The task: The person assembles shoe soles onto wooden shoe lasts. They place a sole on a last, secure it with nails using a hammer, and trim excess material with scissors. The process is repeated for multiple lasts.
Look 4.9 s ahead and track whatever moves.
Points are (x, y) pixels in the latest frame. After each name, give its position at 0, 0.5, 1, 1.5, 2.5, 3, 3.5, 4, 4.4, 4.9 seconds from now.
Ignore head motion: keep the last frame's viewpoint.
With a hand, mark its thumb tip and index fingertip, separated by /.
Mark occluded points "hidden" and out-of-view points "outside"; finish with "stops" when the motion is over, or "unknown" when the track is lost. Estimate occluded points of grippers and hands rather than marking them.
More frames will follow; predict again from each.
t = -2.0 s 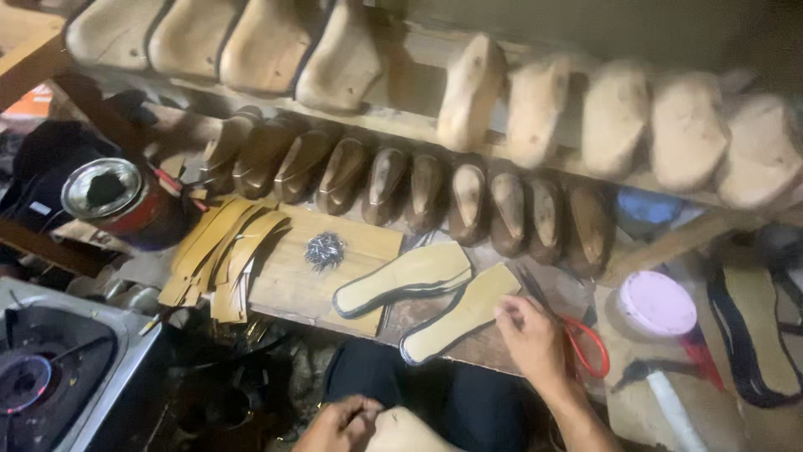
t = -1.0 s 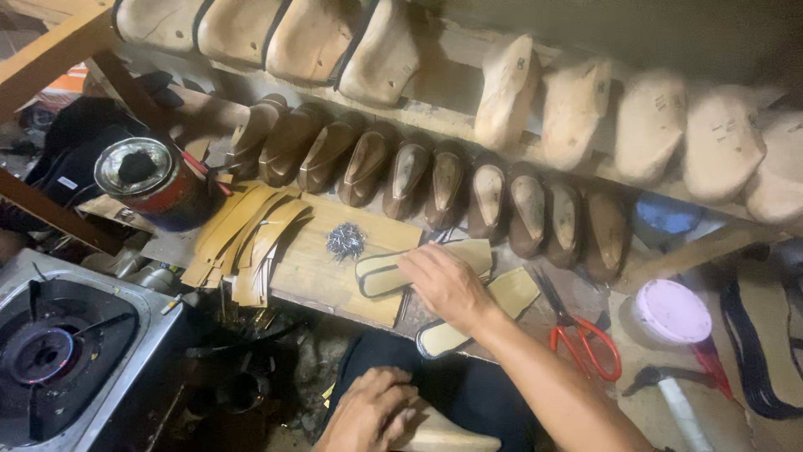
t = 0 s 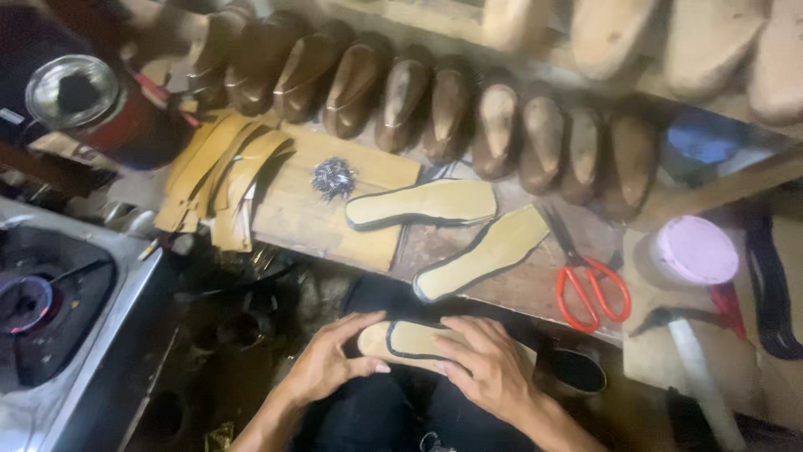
wooden shoe last: (433, 352) (416, 346) (412, 346) (409, 350) (412, 370) (435, 368) (432, 358) (436, 354) (438, 357) (471, 352)
tan insole with black edge: (442, 343) (424, 338) (420, 338) (418, 358) (405, 387) (443, 360) (441, 351) (447, 348) (450, 350) (483, 352)
left hand: (385, 372)/(383, 315) (382, 365)/(383, 304) (381, 368)/(374, 305) (381, 356)/(380, 338) (340, 369)/(344, 346) (394, 338)/(391, 323) (402, 334)/(398, 319) (403, 333)/(399, 318) (400, 330)/(397, 316) (396, 332)/(395, 312)
right hand: (444, 368)/(438, 339) (426, 360)/(419, 333) (420, 362)/(414, 334) (448, 375)/(447, 338) (467, 402)/(472, 367) (402, 252)/(401, 237) (330, 187)/(333, 177) (340, 157)/(345, 159) (344, 175)/(341, 170) (387, 329)/(389, 323)

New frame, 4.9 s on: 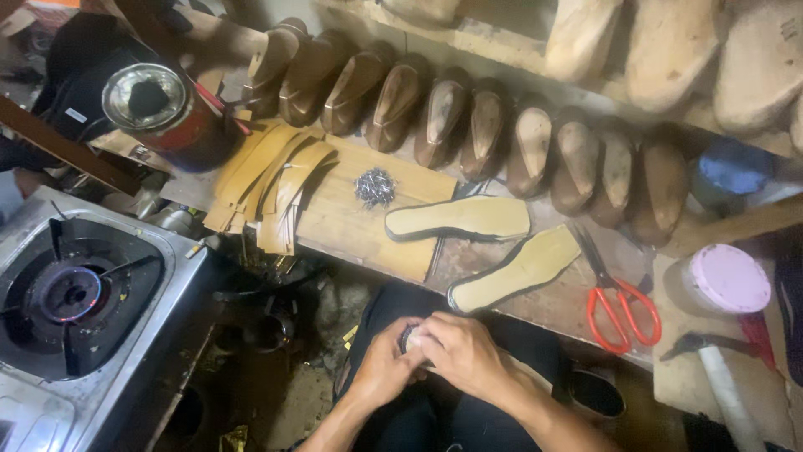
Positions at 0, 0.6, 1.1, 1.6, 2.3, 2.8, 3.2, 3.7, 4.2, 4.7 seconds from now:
wooden shoe last: (502, 370) (506, 371) (516, 378) (468, 383) (469, 378) (482, 380) (467, 385) (465, 383) (483, 387) (467, 426)
tan insole with black edge: (512, 370) (514, 370) (522, 376) (481, 375) (485, 373) (489, 375) (478, 377) (472, 376) (487, 397) (467, 431)
white-handled hammer: (724, 383) (724, 383) (724, 383) (715, 371) (482, 399) (449, 379) (630, 373) (719, 392) stops
left hand: (427, 345)/(426, 325) (424, 350)/(420, 328) (426, 354)/(424, 326) (434, 345)/(426, 326) (421, 350)/(421, 325) (423, 350)/(423, 325) (431, 349)/(425, 331) (410, 361)/(410, 342) (421, 420)/(424, 386) (467, 432)/(475, 383)
right hand: (421, 341)/(423, 336) (413, 333)/(419, 333) (408, 360)/(410, 335) (698, 375)/(725, 365) (458, 410)/(462, 374) (444, 406)/(448, 377) (610, 389)/(632, 355) (648, 404)/(677, 391) (523, 403)/(527, 374) (471, 438)/(480, 391)

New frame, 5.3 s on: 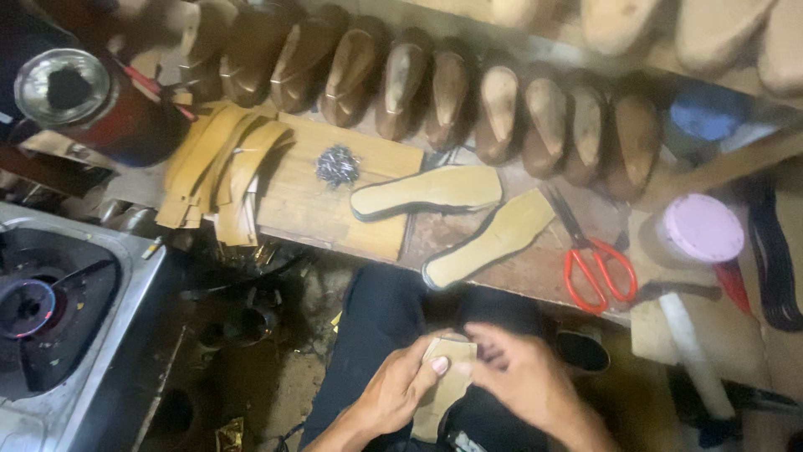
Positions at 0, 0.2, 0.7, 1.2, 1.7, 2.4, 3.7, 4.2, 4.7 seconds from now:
wooden shoe last: (439, 383) (442, 382) (442, 359) (447, 351) (454, 349) (467, 349) (459, 396) stops
tan insole with black edge: (442, 383) (445, 378) (445, 356) (451, 348) (457, 346) (471, 346) (458, 392) (459, 388) (456, 385)
white-handled hammer: (686, 339) (686, 339) (686, 339) (686, 339) (686, 339) (686, 339) (686, 339) (686, 339) (623, 404)
left hand: (444, 362)/(451, 337) (444, 348)/(450, 332) (439, 342)/(445, 326) (444, 336)/(448, 318) (453, 336)/(456, 318) (466, 340)/(465, 323) (489, 368)/(494, 344) (479, 359)/(484, 359) (473, 351)/(479, 350)
right hand: (458, 366)/(467, 325) (453, 293)/(456, 266) (342, 169)/(343, 158) (346, 164)/(355, 168) (342, 164)/(346, 163) (346, 143)/(348, 147) (491, 362)/(495, 353) (608, 344)/(617, 336) (586, 399)/(613, 373)

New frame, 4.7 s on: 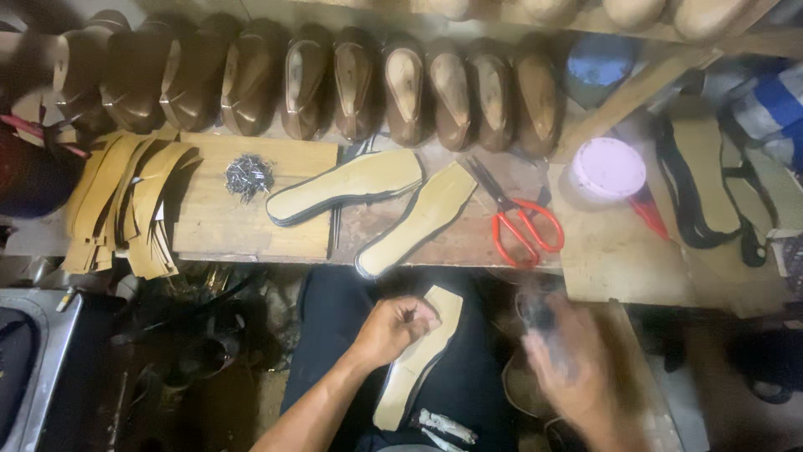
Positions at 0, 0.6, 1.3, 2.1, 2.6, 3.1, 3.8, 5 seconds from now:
wooden shoe last: (420, 364) (418, 363) (415, 363) (420, 341) (366, 361) (354, 356) (360, 364) (370, 381)
tan insole with black edge: (418, 359) (415, 358) (411, 357) (430, 318) (356, 301) (339, 286) (353, 294) (363, 320)
white-handled hammer: (550, 336) (495, 373) (476, 346) (623, 263) (635, 287) stops
red-handled scissors: (514, 215) (514, 215) (514, 215) (514, 215) (509, 213) (524, 221) (412, 373) (417, 381)
left hand: (429, 324)/(434, 321) (437, 337)/(433, 317) (433, 331)/(424, 300) (442, 352)/(420, 297) (368, 330)/(375, 313) (334, 312)/(344, 298) (326, 316)/(351, 301) (345, 345)/(366, 329)
right hand: (534, 343)/(553, 313) (486, 391)/(486, 361) (478, 369)/(477, 344) (621, 290)/(633, 260) (520, 234)/(527, 211) (530, 237)/(536, 211) (425, 399)/(430, 358) (424, 407)/(421, 369)

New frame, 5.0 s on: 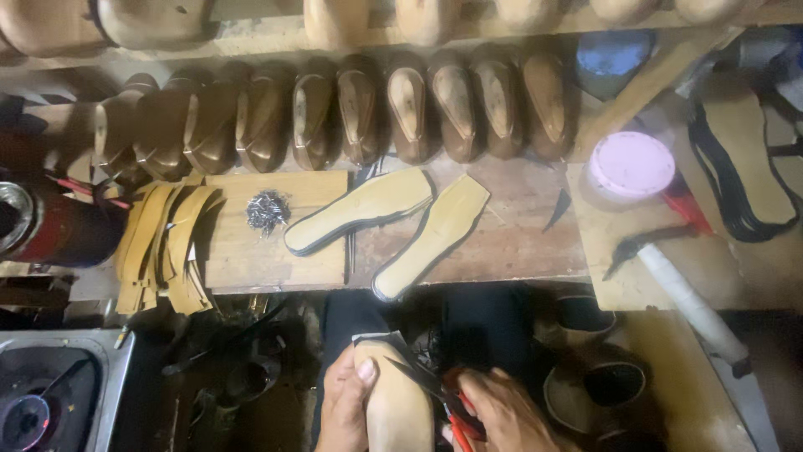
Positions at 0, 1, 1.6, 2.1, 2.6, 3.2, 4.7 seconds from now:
wooden shoe last: (397, 402) (405, 404) (447, 402) (347, 370) (284, 336) (267, 380) (394, 385)
tan insole with black edge: (386, 339) (390, 343) (449, 343) (371, 320) (301, 299) (293, 337) (380, 329)
red-handled scissors: (445, 399) (448, 393) (472, 355) (524, 325) (460, 388) (459, 410) (509, 360)
left hand: (369, 366)/(391, 347) (381, 368)/(402, 350) (431, 365)/(448, 330) (434, 371)/(431, 335) (372, 367)/(370, 332) (388, 416)/(400, 376) (317, 346)/(324, 326)
right hand: (456, 426)/(450, 387) (458, 414)/(466, 395) (454, 382)/(457, 343) (492, 342)/(484, 320) (461, 410)/(466, 384) (469, 432)/(490, 419) (494, 396)/(488, 375)

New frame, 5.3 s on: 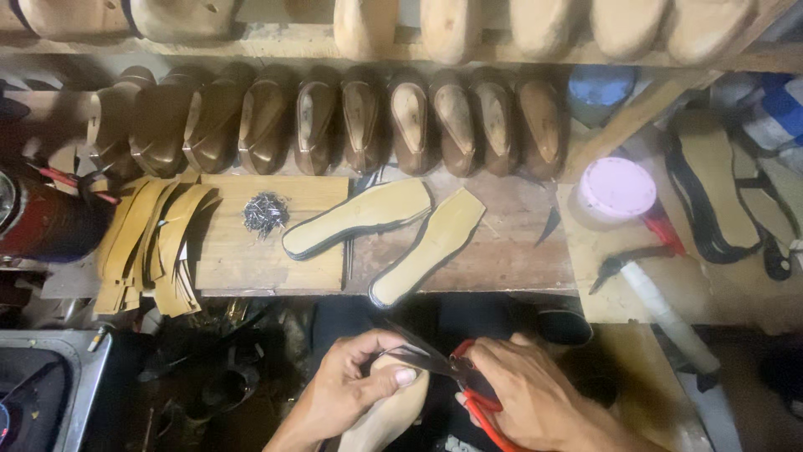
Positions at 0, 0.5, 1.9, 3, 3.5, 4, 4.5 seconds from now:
wooden shoe last: (383, 408) (390, 403) (386, 354) (382, 274) (198, 43) outside outside
tan insole with black edge: hidden hidden (395, 303) hidden hidden hidden outside
red-handled scissors: (462, 374) (486, 370) (537, 237) stops
left hand: (409, 375)/(414, 355) (420, 373)/(424, 358) (399, 328)/(397, 308) (370, 342)/(341, 301) (230, 183)/(182, 103) (294, 36)/outside (298, 48)/outside
right hand: (465, 398)/(464, 363) (483, 387)/(493, 373) (480, 294)/(491, 273) (429, 239)/(442, 215) (457, 238)/(465, 215) (454, 247)/(457, 232) (452, 251)/(453, 241)

